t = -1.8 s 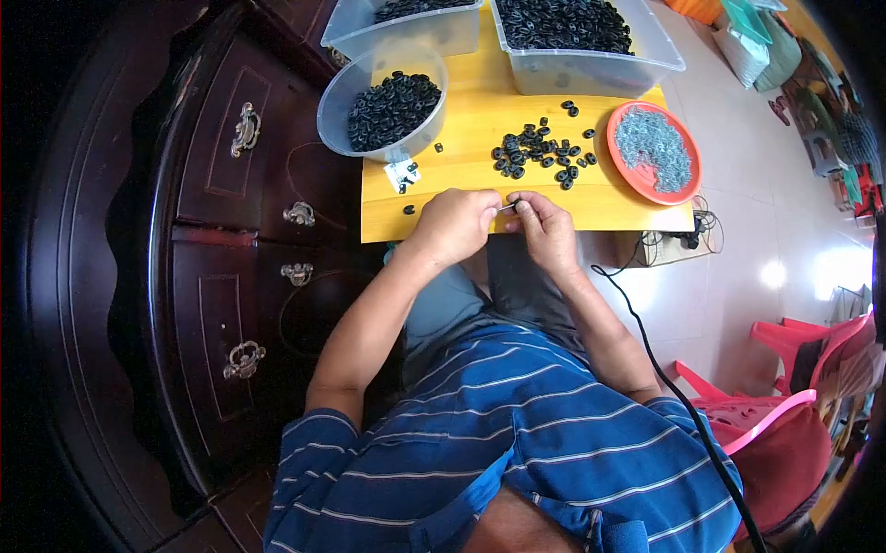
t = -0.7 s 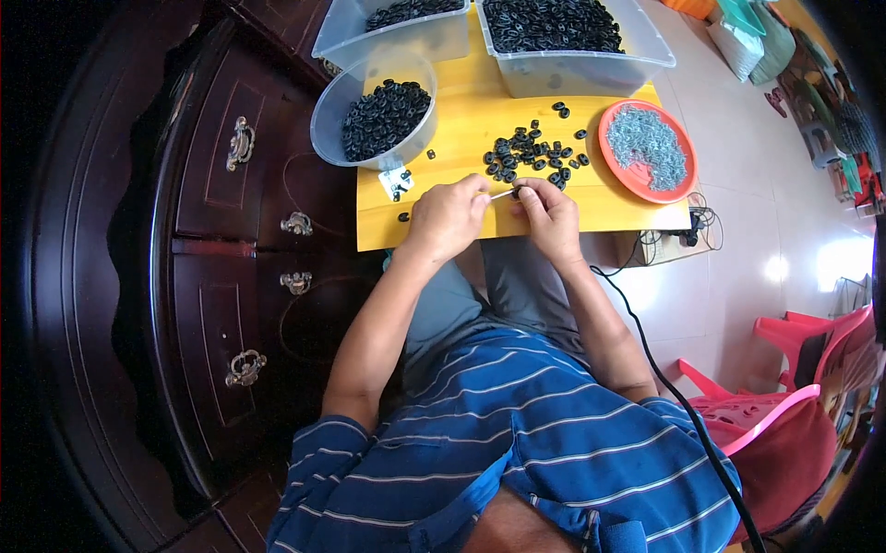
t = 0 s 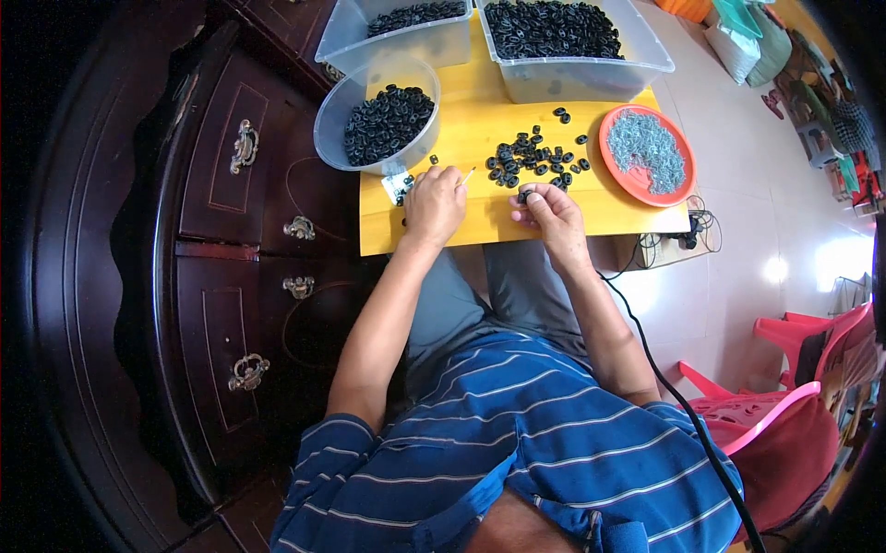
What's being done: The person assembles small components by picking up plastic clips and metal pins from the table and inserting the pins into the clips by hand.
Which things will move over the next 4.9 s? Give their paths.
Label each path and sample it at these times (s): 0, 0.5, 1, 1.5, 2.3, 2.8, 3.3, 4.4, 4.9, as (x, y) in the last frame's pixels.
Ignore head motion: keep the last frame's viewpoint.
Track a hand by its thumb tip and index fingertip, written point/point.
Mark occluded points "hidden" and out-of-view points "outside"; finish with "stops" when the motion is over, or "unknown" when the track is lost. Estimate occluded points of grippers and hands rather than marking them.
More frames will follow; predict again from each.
black plastic clip: (525, 196) (503, 215) (512, 211) (502, 215) (512, 210) (508, 214) (505, 216) (496, 217) (510, 208)
left hand: (463, 186)/(456, 181) (497, 213)/(494, 218) (478, 205)/(480, 214) (487, 207)/(484, 219) (486, 216)/(485, 224) stops
right hand: (533, 193)/(522, 189) (509, 211)/(501, 212) (516, 205)/(508, 206) (509, 207)/(502, 218) (518, 204)/(509, 208) (515, 211)/(507, 201) (513, 215)/(504, 206) (503, 218)/(502, 213) (517, 206)/(513, 201)

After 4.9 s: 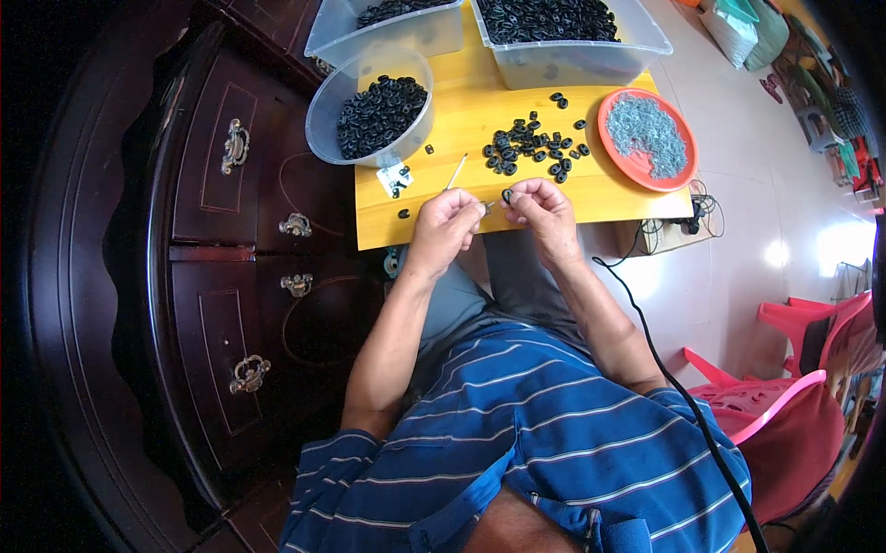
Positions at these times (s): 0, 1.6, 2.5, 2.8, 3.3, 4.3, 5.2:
black plastic clip: (508, 196) (497, 215) (498, 202) (495, 203) (494, 205) (490, 219) (491, 227)
left hand: (481, 205)/(481, 214) (492, 216)/(491, 218) (480, 210)/(479, 217) (479, 209)/(479, 217) (485, 210)/(482, 218) (491, 233)/(495, 212) (496, 237)/(495, 225)
right hand: (515, 194)/(511, 190) (501, 222)/(501, 223) (509, 204)/(504, 199) (505, 205)/(501, 199) (504, 207)/(500, 202) (502, 219)/(505, 214) (502, 224)/(508, 220)

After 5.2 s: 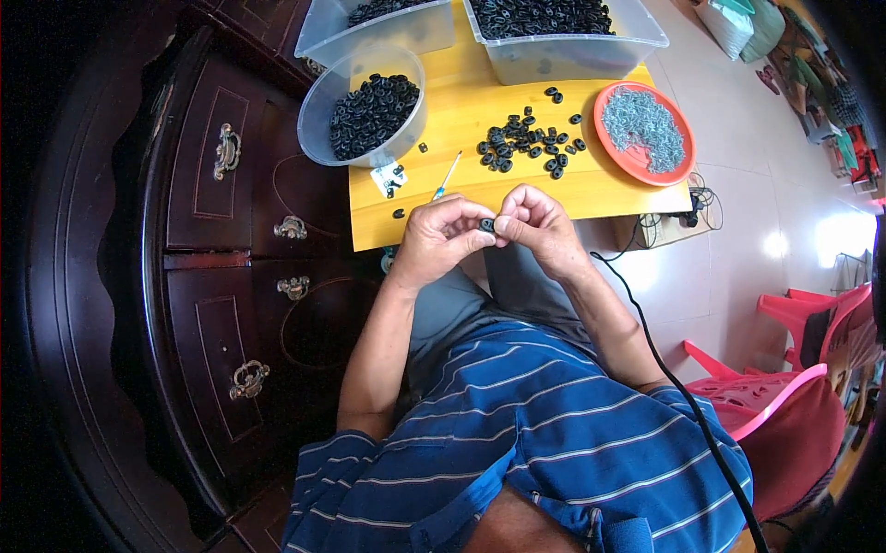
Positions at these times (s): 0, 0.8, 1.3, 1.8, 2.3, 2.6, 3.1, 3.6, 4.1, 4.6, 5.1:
black plastic clip: (487, 225) (488, 219) (508, 209) (543, 185) (490, 194) hidden hidden hidden hidden hidden hidden
black plastic clip: hidden hidden hidden hidden hidden hidden (562, 160) (565, 181) stops
left hand: (493, 235)/(492, 223) (490, 230)/(492, 215) (510, 217)/(512, 204) (546, 189)/(547, 178) (481, 190)/(487, 191) (402, 64)/(392, 39) (521, 175)/(521, 153) (548, 162)/(546, 145) (566, 149)/(561, 147) (587, 174)/(580, 176) (603, 174)/(599, 181)
right hand: (499, 222)/(504, 218) (499, 216)/(507, 211) (515, 207)/(523, 204) (552, 184)/(559, 181) (537, 206)/(544, 204) (562, 184)/(565, 184) (560, 183)/(563, 174) (573, 187)/(576, 180) (603, 192)/(607, 184) (597, 185)/(595, 182) (609, 182)/(604, 179)

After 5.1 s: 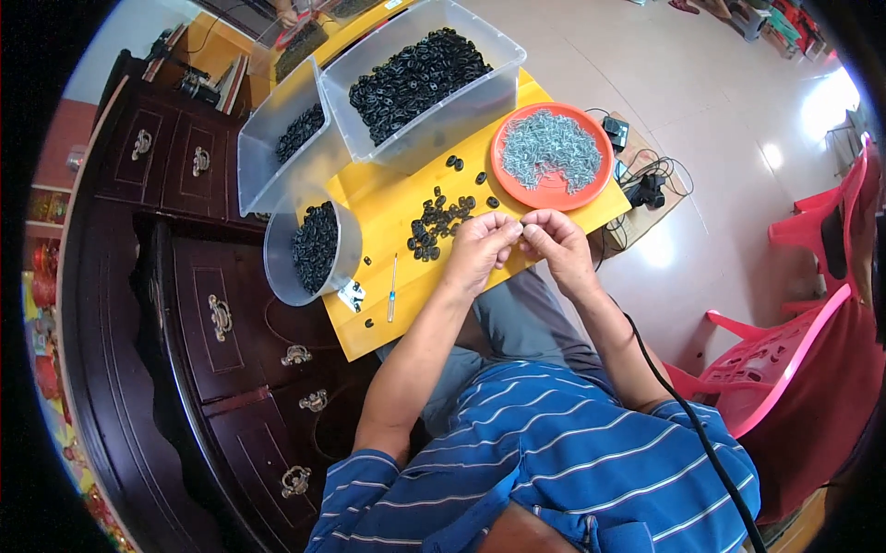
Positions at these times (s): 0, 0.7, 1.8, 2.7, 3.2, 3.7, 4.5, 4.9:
black plastic clip: (522, 227) (538, 237) hidden (478, 264) (480, 267) (516, 241) (503, 249) (481, 231)
small metal pin: hidden (558, 175) hidden (464, 267) (473, 270) hidden hidden hidden
small black plastic clip insert: hidden hidden hidden hidden hidden (462, 242) (465, 257) (485, 285)
left hand: (519, 224)/(520, 231) (550, 182)/(549, 180) (501, 225)/(502, 221) (465, 267)/(457, 243) (469, 268)/(463, 247) (461, 256)/(458, 237) (468, 262)/(459, 253) (488, 291)/(484, 275)
right hand: (529, 228)/(525, 226) (540, 236)/(540, 233) (520, 234)/(520, 238) (483, 262)/(481, 259) (484, 266)/(483, 264) (522, 239)/(520, 236) (508, 246)/(507, 243) (491, 233)/(489, 230)

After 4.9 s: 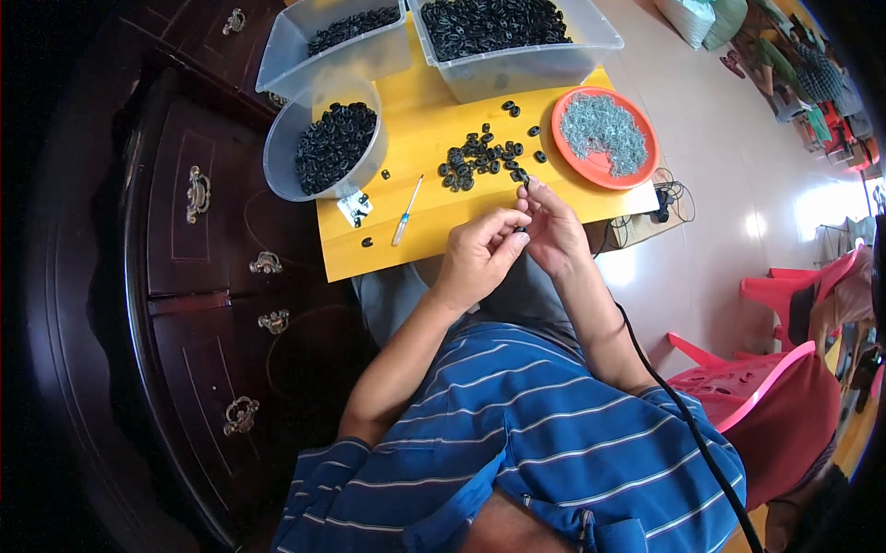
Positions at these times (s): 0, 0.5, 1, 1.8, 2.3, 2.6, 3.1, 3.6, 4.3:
black plastic clip: (525, 178) (524, 176) (516, 180) (516, 185) (514, 185) (508, 196) (483, 217) (477, 220) (472, 234)
small black plastic clip insert: (521, 229) (526, 243) (520, 240) (527, 250) (518, 256) (475, 222) (460, 218) (462, 222) (467, 234)
left hand: (522, 237)/(523, 220) (527, 254)/(530, 235) (523, 247)/(528, 233) (520, 255)/(529, 237) (517, 259)/(524, 242) (479, 231)/(480, 209) (466, 232)/(461, 206) (469, 235)/(465, 209) (471, 247)/(477, 227)
right hand: (536, 183)/(531, 181) (536, 178)/(528, 176) (527, 183)/(519, 181) (526, 185)/(518, 186) (523, 186)/(517, 183) (515, 195)/(512, 191) (491, 213)/(486, 211) (484, 216)/(480, 213) (481, 230)/(475, 231)

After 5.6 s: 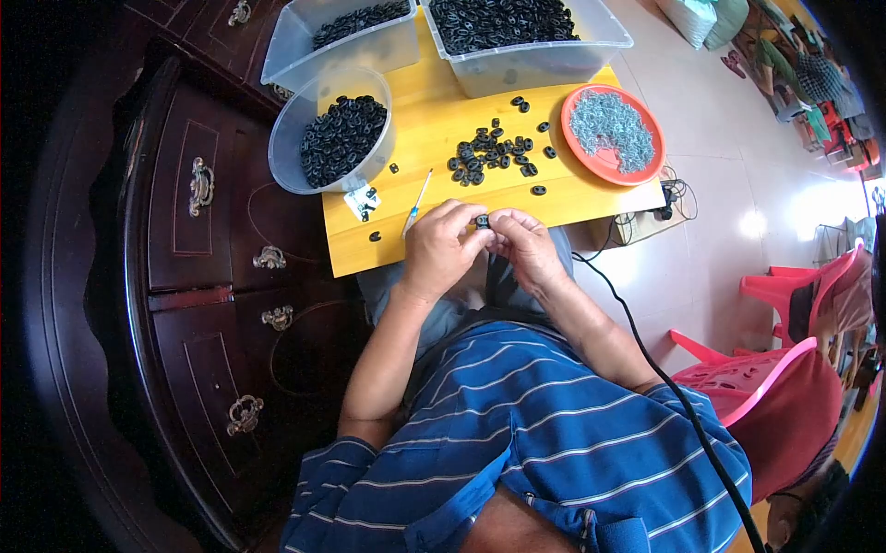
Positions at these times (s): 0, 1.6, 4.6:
left hand: (484, 232)/(481, 210) (481, 228)/(482, 214) (531, 176)/(524, 172)

